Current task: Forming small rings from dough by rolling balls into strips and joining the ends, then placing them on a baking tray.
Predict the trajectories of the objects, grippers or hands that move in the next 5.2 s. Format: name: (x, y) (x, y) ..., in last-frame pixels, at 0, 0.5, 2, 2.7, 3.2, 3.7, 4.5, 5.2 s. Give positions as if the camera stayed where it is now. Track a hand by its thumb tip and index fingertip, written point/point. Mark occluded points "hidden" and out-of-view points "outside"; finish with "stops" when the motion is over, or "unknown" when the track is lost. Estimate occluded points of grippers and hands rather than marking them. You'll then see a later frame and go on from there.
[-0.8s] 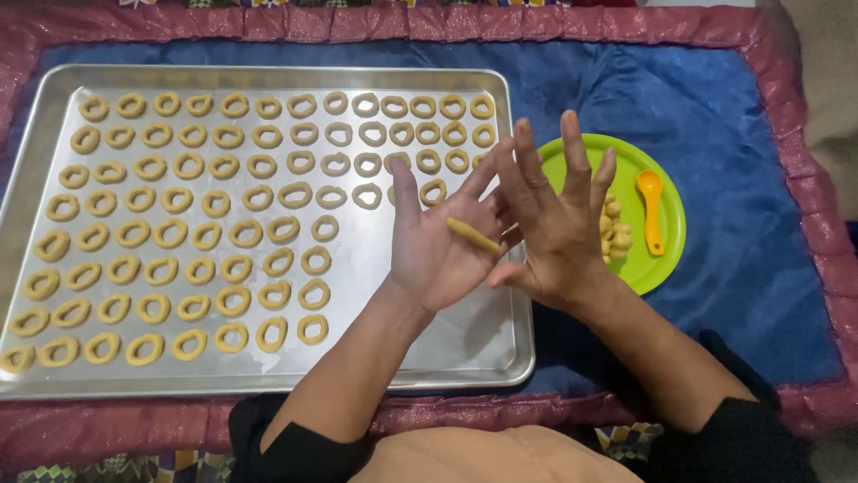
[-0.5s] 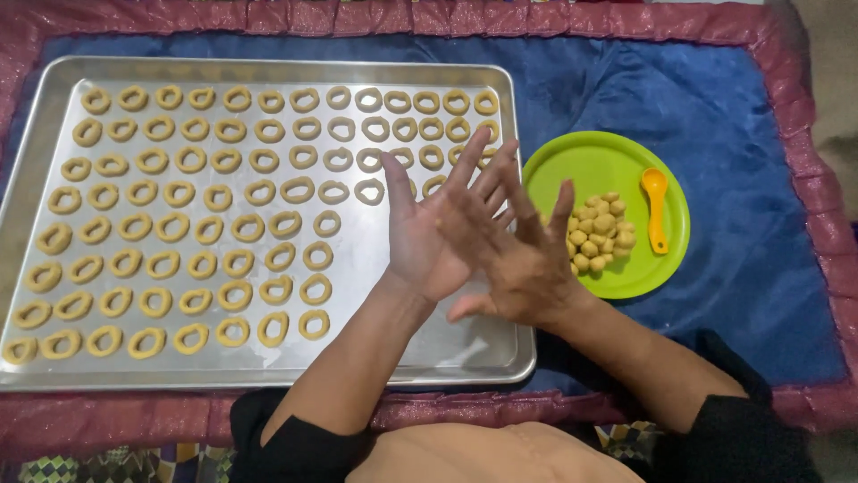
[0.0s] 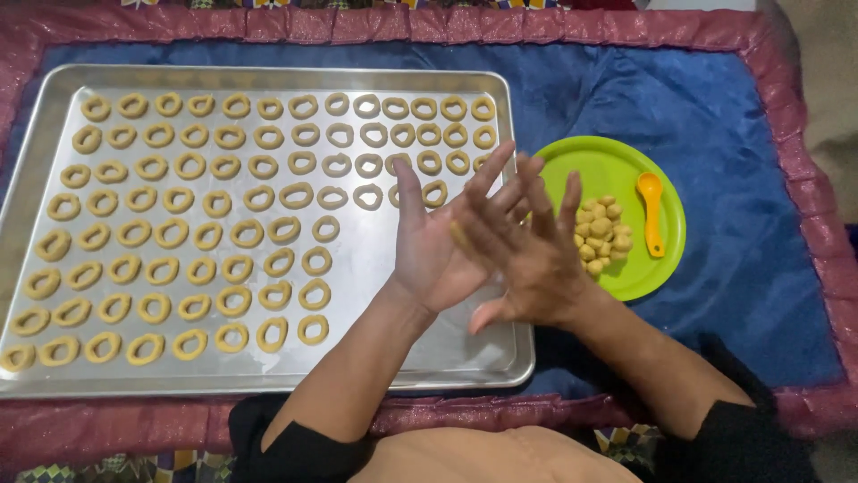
small piece of yellow dough: (461, 237) (464, 227) (447, 234) (478, 244) (474, 243) (470, 241) (482, 198) (485, 180)
left hand: (396, 163)/(513, 146) (388, 158)/(498, 144) (385, 161)/(498, 135) (393, 164)/(522, 148) (385, 163)/(494, 138) (420, 169)/(527, 154) (465, 165)/(460, 157) (476, 186)/(476, 167)
right hand: (460, 328)/(451, 209) (451, 305)/(451, 187) (447, 318)/(443, 204) (485, 294)/(473, 168) (452, 359)/(422, 257) (463, 247)/(460, 232) (504, 210)/(505, 191) (492, 168)/(497, 156)

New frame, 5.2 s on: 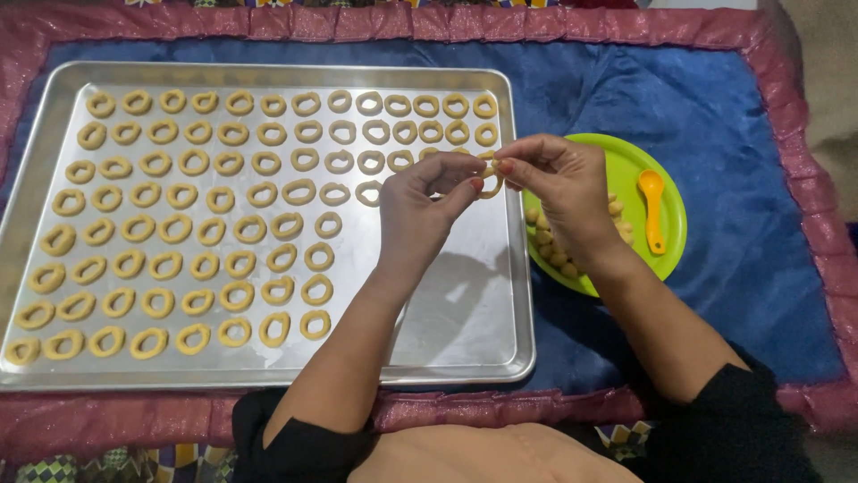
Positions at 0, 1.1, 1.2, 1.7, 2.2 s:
small piece of yellow dough: (488, 177) (463, 191) stops
left hand: (479, 183)/(479, 164) (446, 196)/(458, 171) (446, 196)/(459, 172) (457, 183)/(467, 144) (452, 166)/(460, 139)
right hand: (495, 166)/(499, 154) (469, 180)/(471, 179) (475, 180)/(470, 182) (562, 196)/(556, 192) (543, 193)/(547, 185)

